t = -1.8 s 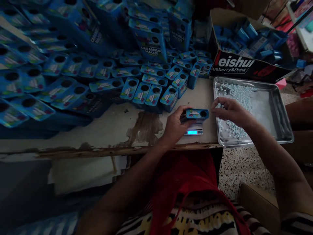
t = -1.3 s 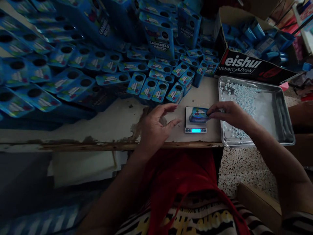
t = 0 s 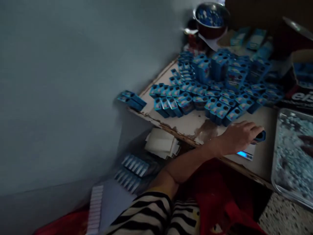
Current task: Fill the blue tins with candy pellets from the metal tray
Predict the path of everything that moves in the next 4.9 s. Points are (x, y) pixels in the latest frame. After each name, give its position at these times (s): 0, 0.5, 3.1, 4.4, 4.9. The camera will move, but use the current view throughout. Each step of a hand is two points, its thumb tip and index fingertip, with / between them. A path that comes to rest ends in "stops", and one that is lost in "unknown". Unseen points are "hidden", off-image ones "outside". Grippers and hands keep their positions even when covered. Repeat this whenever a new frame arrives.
blue candy tin: (259, 136) (123, 76) hidden hidden hidden
left hand: (253, 138)/(259, 131) (129, 74)/(126, 70) (211, 137)/(218, 134) (219, 137)/(220, 135) (221, 141)/(221, 143)

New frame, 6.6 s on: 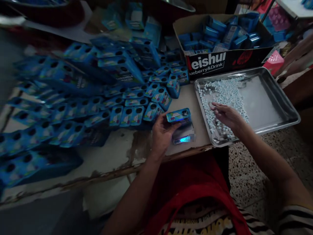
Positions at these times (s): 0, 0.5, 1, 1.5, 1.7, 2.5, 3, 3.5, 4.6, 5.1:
blue candy tin: (179, 117) (178, 123) (178, 123) (178, 123) (178, 123) (190, 110) (178, 124) (178, 124) (205, 116) (178, 119)
left hand: (182, 123)/(172, 114) (159, 137)/(151, 126) unknown
right hand: (214, 106)/(214, 103) (217, 105)/(216, 103) (178, 108)/(187, 105) (188, 105)/(193, 99) (209, 108)/(207, 97) (209, 106)/(209, 105) (229, 116)/(235, 104) (225, 114)/(228, 112) (209, 102)/(205, 110) (209, 111)/(209, 107)

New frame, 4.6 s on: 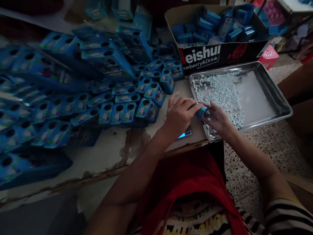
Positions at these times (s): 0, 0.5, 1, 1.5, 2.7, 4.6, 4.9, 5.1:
blue candy tin: (201, 111) (172, 114) (172, 119) (172, 119) (172, 119) outside hidden hidden
blue candy tin: (147, 110) (147, 110) (147, 110) (147, 110) (147, 110) hidden (158, 114) (173, 119)
left hand: (194, 110)/(203, 106) (176, 119)/(168, 112) (140, 144)/(135, 138) (142, 141)/(140, 138) (145, 133)/(142, 127) outside unknown
right hand: (205, 97)/(201, 105) (204, 106)/(204, 102) (204, 138)/(202, 145) (210, 108)/(210, 110) (196, 100)/(197, 100) unknown

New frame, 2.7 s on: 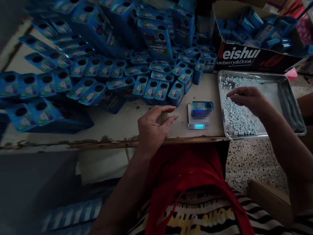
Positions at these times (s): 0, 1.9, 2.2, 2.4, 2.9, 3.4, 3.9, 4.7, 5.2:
blue candy tin: (202, 108) outside hidden hidden hidden hidden hidden hidden hidden
blue candy tin: (176, 93) hidden (193, 101) (201, 109) (200, 110) stops
left hand: (176, 115)/(175, 109) outside unknown

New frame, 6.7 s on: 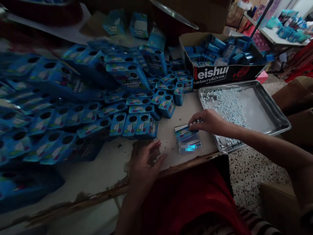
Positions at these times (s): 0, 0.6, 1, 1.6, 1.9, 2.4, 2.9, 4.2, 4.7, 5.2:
blue candy tin: (186, 133) (188, 133) (188, 133) (187, 133) (193, 128) hidden outside outside outside hidden
blue candy tin: (144, 125) (144, 125) (144, 125) (144, 125) (144, 125) (144, 125) (166, 123) (192, 130) stops
blue candy tin: (60, 148) (60, 148) (60, 148) (60, 148) (60, 148) (60, 148) (60, 148) (60, 148) (84, 152) (111, 157)
left hand: (166, 153)/(160, 142) (161, 155)/(157, 146) (170, 157)/(166, 145) (177, 149)/(167, 137) (194, 134)/(193, 124) unknown
right hand: (189, 129)/(189, 128) (207, 111)/(212, 113) (223, 121)/(222, 118) (195, 128)/(191, 124) (201, 112)/(203, 113) (164, 117)/(157, 115) (182, 117)/(186, 116) (218, 116)/(221, 116) (216, 120)/(222, 120) (212, 120)/(216, 118)

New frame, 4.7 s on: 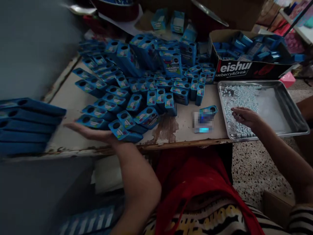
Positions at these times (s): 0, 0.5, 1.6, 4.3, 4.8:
blue candy tin: (207, 112) (207, 112) (219, 112) hidden hidden
blue candy tin: (134, 111) (149, 116) (149, 116) (203, 118) (197, 120)
right hand: (229, 109)/(234, 111) (226, 105)/(230, 105) (239, 102)/(233, 105) (210, 119)/(210, 114) (238, 126)/(238, 120)

